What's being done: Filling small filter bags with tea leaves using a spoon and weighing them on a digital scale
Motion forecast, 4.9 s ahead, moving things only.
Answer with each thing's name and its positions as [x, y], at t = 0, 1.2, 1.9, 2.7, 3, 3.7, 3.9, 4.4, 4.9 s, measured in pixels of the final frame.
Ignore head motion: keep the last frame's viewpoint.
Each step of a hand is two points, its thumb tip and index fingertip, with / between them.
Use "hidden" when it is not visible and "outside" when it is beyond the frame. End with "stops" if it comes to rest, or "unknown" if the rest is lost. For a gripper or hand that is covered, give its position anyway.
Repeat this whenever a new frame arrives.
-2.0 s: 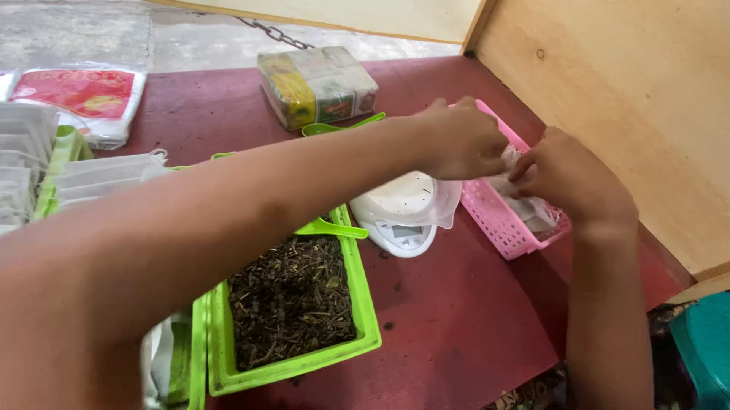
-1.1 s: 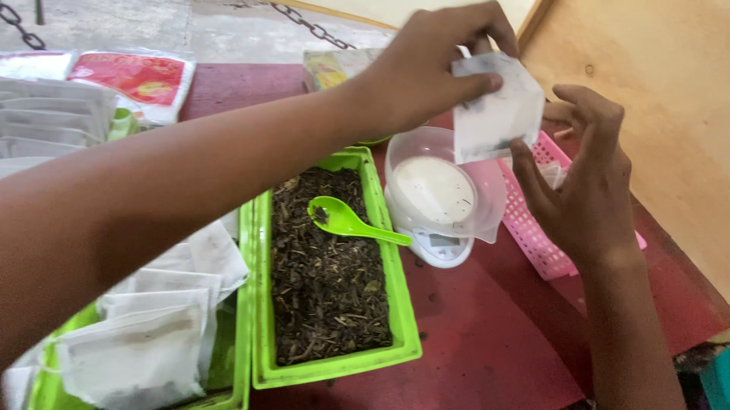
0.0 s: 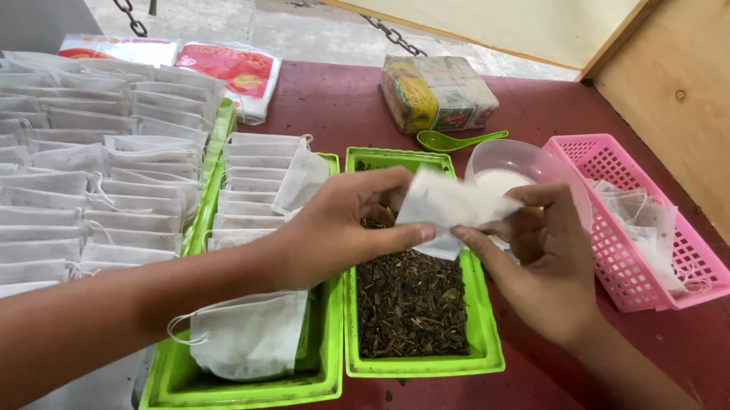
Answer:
white drawstring filter bag: [447, 212] [414, 221] [401, 233] [412, 227] [418, 220] [435, 224] [434, 231] [422, 235] [412, 230]
left hand: [433, 239]/[438, 213] [425, 233]/[439, 209] [418, 206]/[410, 241] [424, 226]/[425, 227] [426, 229]/[436, 220] [445, 300]/[475, 177] [417, 264]/[453, 176] [417, 264]/[435, 202] [411, 252]/[428, 200]
right hand: [462, 236]/[513, 206] [455, 270]/[443, 272] [438, 274]/[429, 269] [449, 257]/[484, 254] [454, 258]/[483, 258] [467, 252]/[459, 240] [455, 266]/[456, 241] [454, 265]/[450, 253] [458, 234]/[467, 211]

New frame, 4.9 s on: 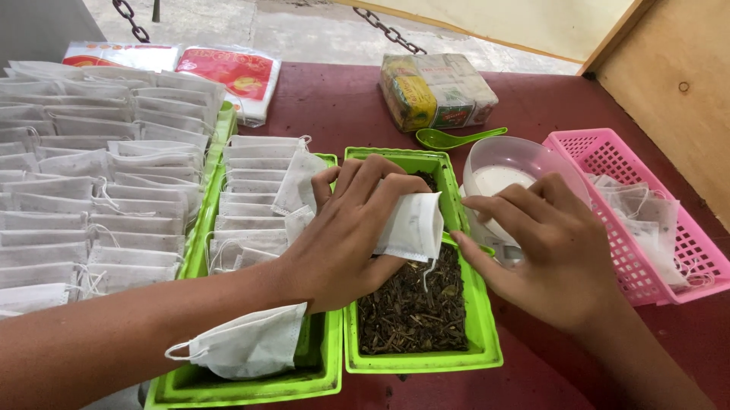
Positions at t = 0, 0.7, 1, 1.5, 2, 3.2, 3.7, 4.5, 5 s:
white drawstring filter bag: [409, 227] [406, 222] [409, 222] [406, 215] [416, 232] [404, 222] [404, 221] [395, 210] [395, 211]
green plastic spoon: hidden [436, 194] [438, 184] [442, 220] [449, 208] [447, 215] [446, 215] [478, 204] [480, 206]
left hand: [409, 249]/[424, 197] [401, 245]/[428, 173] [397, 241]/[425, 181] [394, 250]/[412, 188] [413, 260]/[430, 204] [403, 249]/[423, 194] [400, 243]/[425, 186] [389, 240]/[415, 171] [396, 242]/[418, 167]
right hand: [456, 230]/[464, 207] [466, 214]/[462, 208] [461, 210]/[461, 200] [462, 220]/[463, 217] [449, 258]/[435, 229] [471, 217]/[473, 211] [493, 201]/[486, 213] [545, 178]/[528, 185] [546, 170]/[523, 183]

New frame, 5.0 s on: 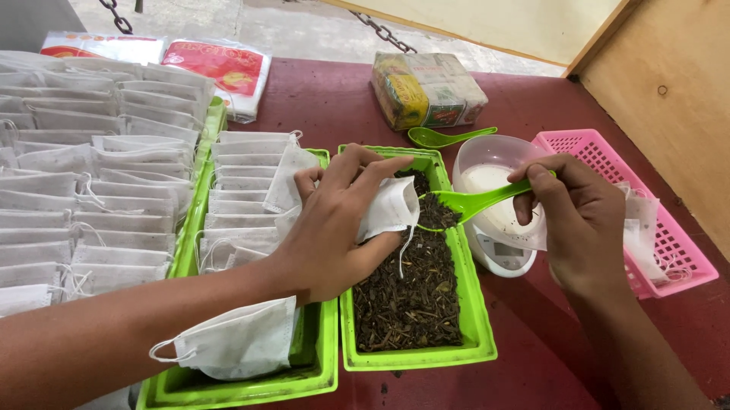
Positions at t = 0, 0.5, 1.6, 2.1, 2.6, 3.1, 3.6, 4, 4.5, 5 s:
white drawstring filter bag: [388, 208] [389, 211] [389, 216] [379, 210] [365, 189] [388, 216] [433, 207] [456, 209] [452, 234] [446, 232]
green plastic spoon: [472, 203] [489, 195] [432, 213] [438, 216] [479, 165] [411, 219] stops
left hand: [389, 240]/[411, 164] [395, 240]/[410, 183] [409, 247]/[411, 198] [416, 236]/[413, 190] [374, 182]/[411, 180] [397, 191]/[437, 180] [419, 227]/[416, 146] [424, 251]/[416, 231] [421, 231]/[412, 232] [421, 231]/[416, 223]
right hand: [535, 168]/[513, 181] [573, 167]/[559, 180] [459, 239]/[478, 220] [475, 263]/[483, 244] [512, 191]/[537, 201] [454, 218]/[466, 184] [448, 241]/[449, 222] [453, 238]/[460, 201] [454, 237]/[451, 227] [459, 227]/[457, 214]

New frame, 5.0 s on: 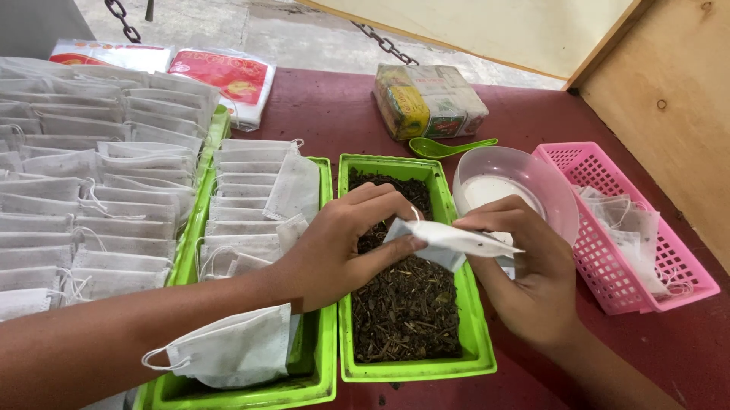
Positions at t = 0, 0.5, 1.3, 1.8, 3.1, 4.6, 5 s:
white drawstring filter bag: [447, 243] [458, 252] [446, 241] [457, 235] [512, 194] stops
left hand: [423, 241]/[418, 233] [405, 243]/[429, 229] [426, 252]/[387, 254] [431, 245]/[400, 242] [498, 169]/[490, 156] [483, 159]/[477, 147] [483, 162]/[478, 148]
right hand: [461, 237]/[459, 224] [474, 247]/[485, 234] [450, 258]/[473, 239] [443, 261]/[459, 236] [533, 202]/[531, 163] [529, 183]/[545, 163] [531, 182]/[543, 160]

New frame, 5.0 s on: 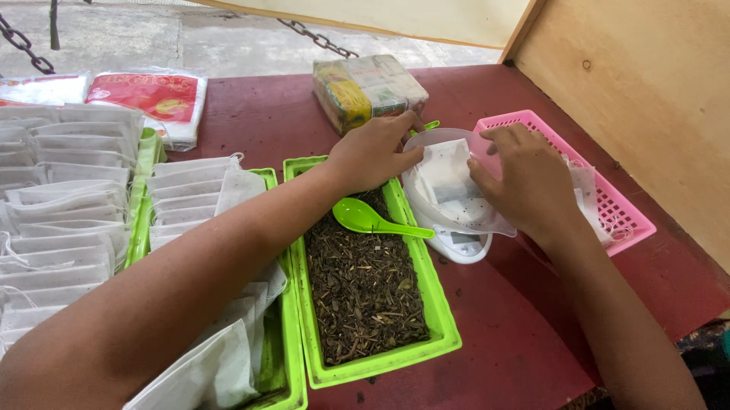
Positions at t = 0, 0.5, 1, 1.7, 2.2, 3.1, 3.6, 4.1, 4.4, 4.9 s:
left hand: [425, 147]/[420, 133] [423, 136]/[423, 118] [424, 138]/[428, 128] [441, 154]/[441, 123] [429, 163]/[440, 138] [437, 156]/[435, 139] [438, 164]/[441, 137] [439, 166]/[442, 138] [441, 167]/[444, 137] [440, 168]/[437, 147]
right hand: [474, 158]/[483, 136] [482, 150]/[488, 140] [479, 155]/[497, 142] [508, 152]/[493, 136] [508, 159]/[500, 145] [493, 159]/[500, 151] [510, 162]/[499, 150] [513, 156]/[497, 139] [509, 154]/[496, 139] [498, 160]/[497, 146]

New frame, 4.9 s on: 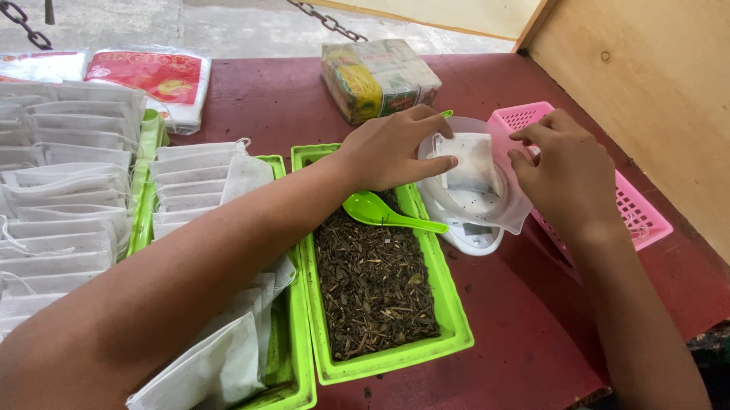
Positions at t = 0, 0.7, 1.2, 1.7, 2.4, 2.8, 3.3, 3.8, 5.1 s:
left hand: [455, 161]/[451, 138] [448, 169]/[456, 116] [449, 170]/[454, 114] [452, 147]/[452, 105] [442, 157]/[453, 112] [451, 190]/[470, 121] [448, 195]/[468, 114] [447, 197]/[448, 115] [452, 183]/[452, 108]
right hand: [514, 154]/[513, 139] [516, 161]/[516, 144] [518, 148]/[524, 153] [540, 131]/[526, 126] [537, 134]/[530, 136] [531, 152]/[519, 139] [539, 144]/[524, 130] [517, 155]/[520, 140] [513, 147]/[518, 136]

